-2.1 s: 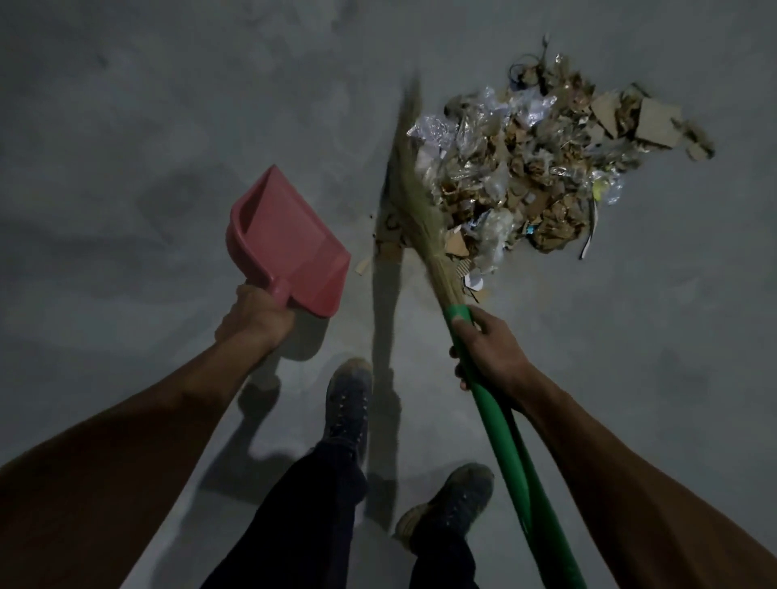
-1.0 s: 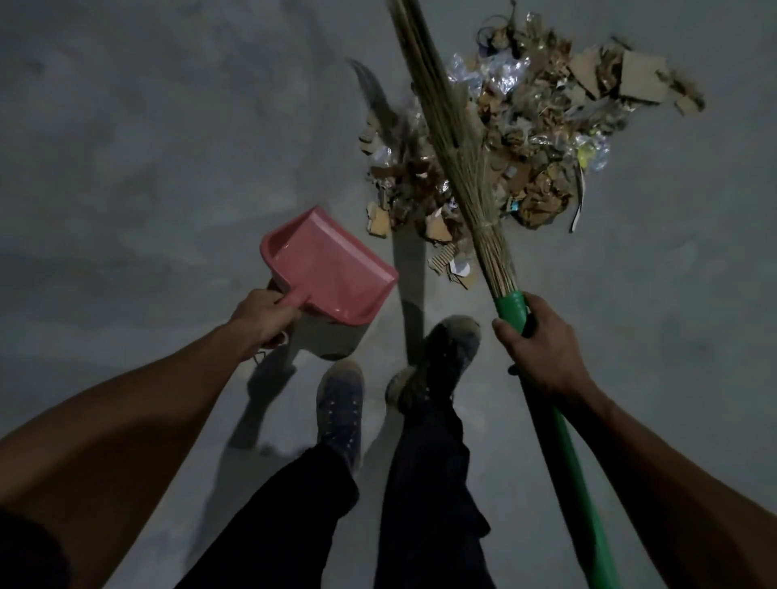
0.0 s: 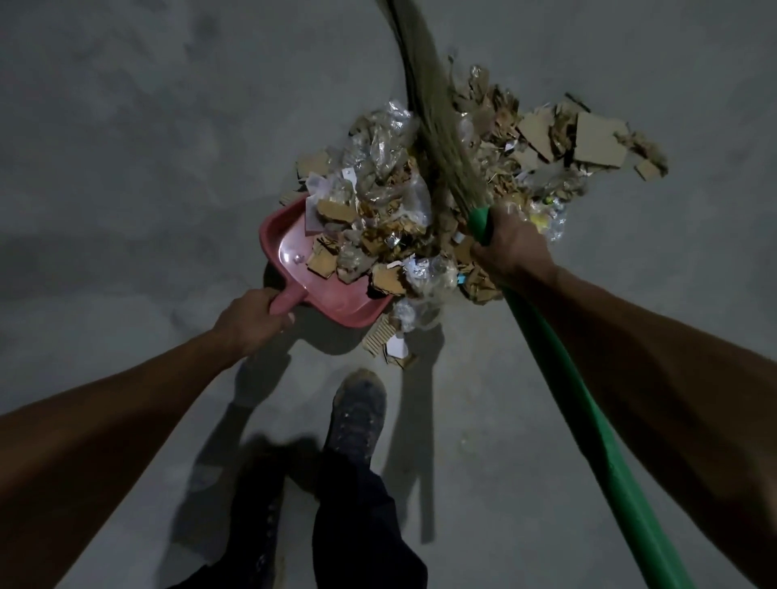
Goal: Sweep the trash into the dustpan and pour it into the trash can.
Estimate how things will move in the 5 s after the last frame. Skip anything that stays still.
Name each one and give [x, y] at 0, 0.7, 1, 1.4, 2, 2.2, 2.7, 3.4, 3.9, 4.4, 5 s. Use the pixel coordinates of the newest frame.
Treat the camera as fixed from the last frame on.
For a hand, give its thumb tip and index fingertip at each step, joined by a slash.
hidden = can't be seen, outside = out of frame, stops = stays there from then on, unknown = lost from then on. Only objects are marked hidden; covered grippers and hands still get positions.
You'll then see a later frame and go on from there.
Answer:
pink plastic dustpan: [325, 265] [343, 254] [374, 271] [386, 273] [380, 279] [376, 286] [349, 349] hidden hidden hidden hidden
grass broom with green handle: [482, 221] [552, 319] [562, 315] [503, 366] [478, 369] [462, 395] [508, 581] hidden hidden hidden hidden
bunch of cardboard scraps and plastic wrap: [382, 200] [396, 211] [409, 221] [415, 236] [403, 247] [395, 253] [382, 293] hidden hidden hidden hidden
bunch of crumpled brown paper and foil scraps: [492, 213] [489, 241] [500, 248] [511, 282] [482, 318] stops
left hand: [293, 316]/[290, 317] [297, 298]/[294, 288] [319, 300]/[319, 294] [341, 310]/[336, 302] [341, 305]/[332, 303] [334, 317]/[326, 315] [274, 426]/[260, 431] unknown
right hand: [476, 242]/[483, 227] [540, 341]/[561, 302] [550, 333]/[559, 318] [493, 386]/[512, 346] [471, 394]/[478, 362] [453, 419]/[470, 375] outside/[536, 534] unknown

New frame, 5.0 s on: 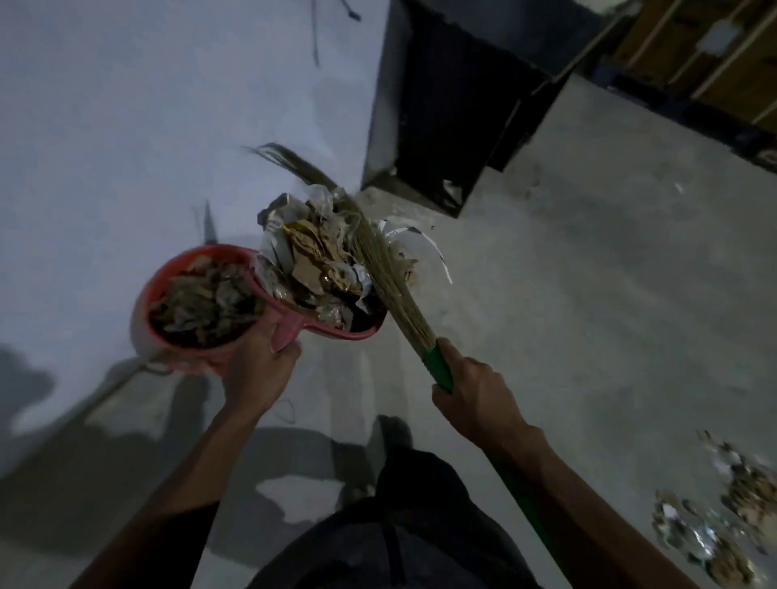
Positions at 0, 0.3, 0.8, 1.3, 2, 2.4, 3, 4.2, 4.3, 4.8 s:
pink plastic dustpan: [313, 291] [213, 275] [155, 251] [138, 267] [132, 263] [150, 268] [175, 278] [168, 281] [167, 277] [127, 278]
grass broom with green handle: [435, 359] [333, 307] [264, 277] [188, 294] [191, 321] [181, 330] [203, 331] [202, 344] [203, 344] [163, 352]
bunch of cardboard scraps and plastic wrap: [316, 257] [228, 262] [194, 276] [188, 290] [203, 292] [216, 295] [221, 301] [216, 306] [217, 304] [206, 295]
left hand: [298, 338]/[292, 331] [202, 323]/[200, 317] [135, 273]/[134, 292] [99, 284]/[102, 284] [112, 267]/[106, 270] [145, 274]/[137, 276] [176, 276]/[171, 280] [166, 302]/[152, 288] [173, 285]/[162, 280] [124, 270]/[127, 266]
right hand: [434, 380]/[438, 330] [336, 323]/[337, 280] [261, 289]/[268, 259] [182, 303]/[202, 282] [175, 329]/[209, 311] [167, 332]/[194, 326] [194, 333]/[210, 332] [191, 347]/[208, 347] [193, 346]/[208, 348] [147, 359]/[166, 354]

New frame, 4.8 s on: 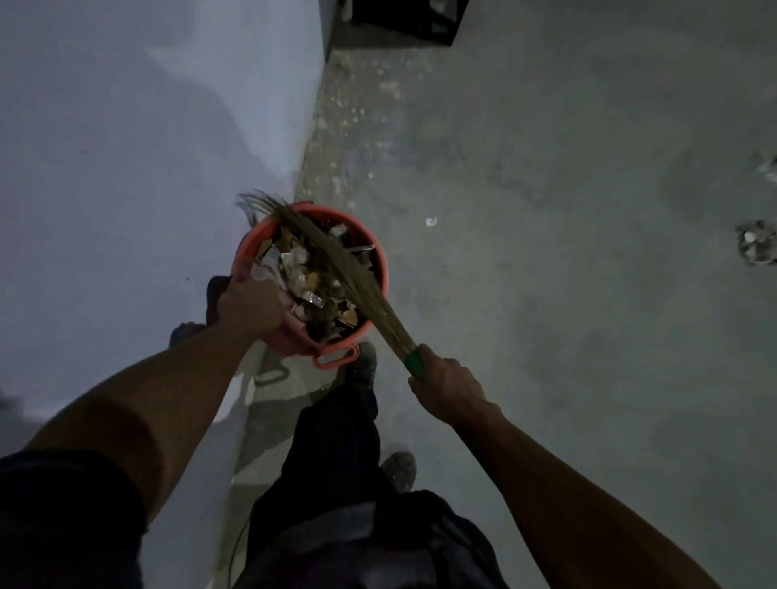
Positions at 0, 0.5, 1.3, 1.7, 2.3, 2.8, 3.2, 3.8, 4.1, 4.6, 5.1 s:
pink plastic dustpan: [283, 310] [328, 379] [453, 173] [443, 124] [447, 193] [536, 162] [588, 183] [659, 177] [696, 162] [751, 149] outside
grass broom with green handle: [414, 361] [513, 456] [600, 289] [552, 221] [516, 262] [576, 258] [616, 279] [688, 268] [725, 273] outside outside
bunch of cardboard scraps and plastic wrap: [310, 279] [316, 261] [316, 261] [316, 261] [316, 261] hidden hidden hidden hidden hidden hidden
left hand: [277, 303]/[266, 297] [318, 396]/[290, 373] [450, 227]/[425, 238] [450, 164]/[417, 158] [449, 212]/[431, 216] [526, 192]/[514, 201] [571, 212]/[562, 215] [648, 206]/[635, 202] [675, 188]/[666, 181] [733, 163]/[724, 163] outside/[765, 176]
right hand: [411, 377]/[414, 360] [509, 478]/[508, 444] [590, 302]/[593, 297] [545, 224]/[548, 230] [510, 263]/[511, 273] [572, 264]/[576, 262] [612, 279]/[613, 286] [684, 270]/[687, 272] [722, 275]/[723, 279] outside outside

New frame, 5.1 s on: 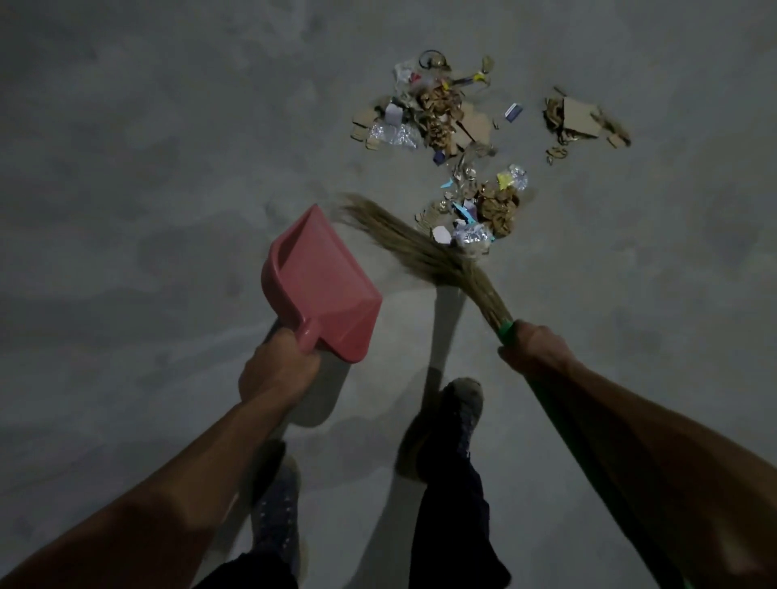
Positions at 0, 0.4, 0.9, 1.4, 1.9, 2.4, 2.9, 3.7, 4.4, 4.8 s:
pink plastic dustpan: [321, 287] [402, 239] [462, 202] [516, 152] [544, 84] [534, 68] [547, 75] [531, 64] [516, 53] [495, 76]
grass broom with green handle: [507, 332] [558, 273] [625, 269] [664, 209] [688, 154] [635, 151] [714, 141] [676, 126] [652, 51] [562, 33]
bunch of crumpled brown paper and foil scraps: [455, 164] [482, 150] [541, 129] [553, 103] [557, 53] [543, 50] [518, 74] [518, 74] [518, 74] [501, 87]
left hand: [313, 344]/[299, 349] [397, 293]/[390, 307] [467, 255]/[451, 267] [516, 202]/[510, 214] [542, 134]/[533, 141] [539, 114]/[529, 121] [554, 110]/[537, 127] [541, 105]/[525, 112] [525, 106]/[527, 106] [515, 128]/[520, 127]
right hand: [502, 346]/[512, 337] [554, 285]/[555, 273] [617, 282]/[623, 274] [659, 225]/[665, 203] [674, 164]/[682, 163] [641, 166]/[636, 145] [694, 148]/[709, 155] [672, 140]/[675, 125] [652, 70]/[652, 36] [569, 44]/[551, 34]

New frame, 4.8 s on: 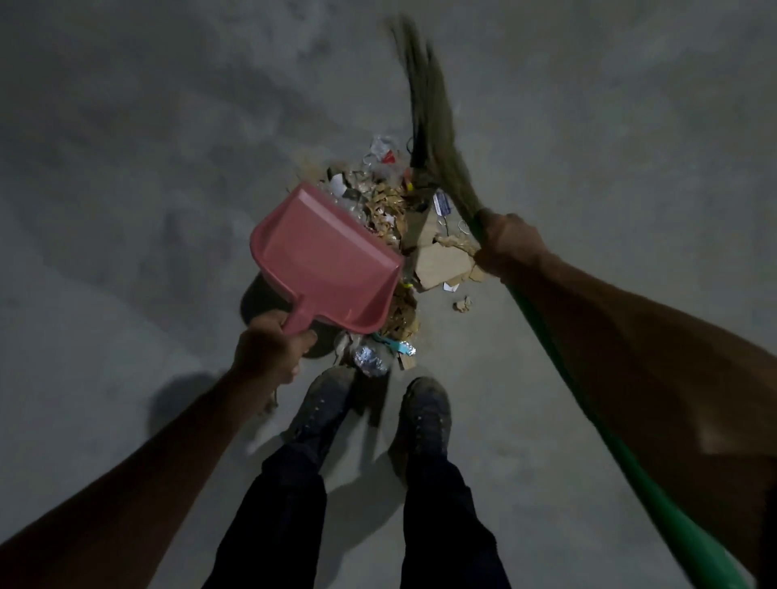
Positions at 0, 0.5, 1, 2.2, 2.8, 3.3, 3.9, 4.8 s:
pink plastic dustpan: [325, 261] [266, 220] [166, 183] [183, 232] [233, 286] [196, 345] [166, 347] [243, 405]
grass broom with green handle: [484, 233] [480, 282] [326, 302] [287, 388] [424, 403] [392, 506] [259, 470] [394, 460]
bunch of crumpled brown paper and foil scraps: [395, 249] [375, 252] [345, 241] [340, 267] [365, 287] [340, 327] [326, 297] [338, 312]
left hand: [309, 332]/[303, 338] [255, 293]/[252, 301] [157, 239]/[143, 249] [158, 271]/[162, 277] [196, 327]/[184, 333] [157, 391]/[144, 404] [131, 374]/[112, 386] [206, 447]/[202, 459]
right hand: [479, 253]/[479, 225] [479, 307]/[479, 256] [313, 324]/[327, 286] [269, 395]/[294, 377] [400, 415]/[427, 405] [368, 519]/[401, 493] [232, 478]/[268, 463] [372, 475]/[409, 446]

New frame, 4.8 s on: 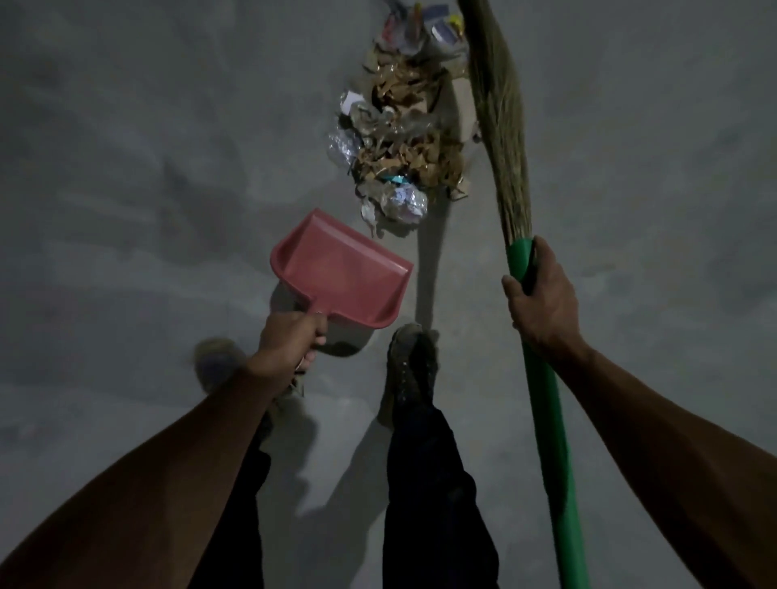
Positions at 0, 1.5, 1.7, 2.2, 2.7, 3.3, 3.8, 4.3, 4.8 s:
pink plastic dustpan: [341, 271] [380, 197] [368, 200] [359, 189] [352, 199] [87, 378] hidden hidden hidden
grass broom with green handle: [521, 253] [499, 207] [476, 135] [458, 203] [468, 239] outside hidden hidden hidden
bunch of crumpled brown paper and foil scraps: [404, 128] [392, 149] [383, 151] [368, 158] [357, 168] outside hidden hidden hidden
left hand: [323, 323]/[325, 335] [377, 249]/[376, 259] [374, 255]/[369, 273] [357, 233]/[350, 248] [340, 260]/[334, 260] [86, 553]/[98, 518] unknown
right hand: [504, 276]/[531, 233] [490, 226]/[509, 184] [471, 159]/[472, 125] [466, 223]/[453, 189] [473, 264]/[464, 222] outside/[471, 586] unknown

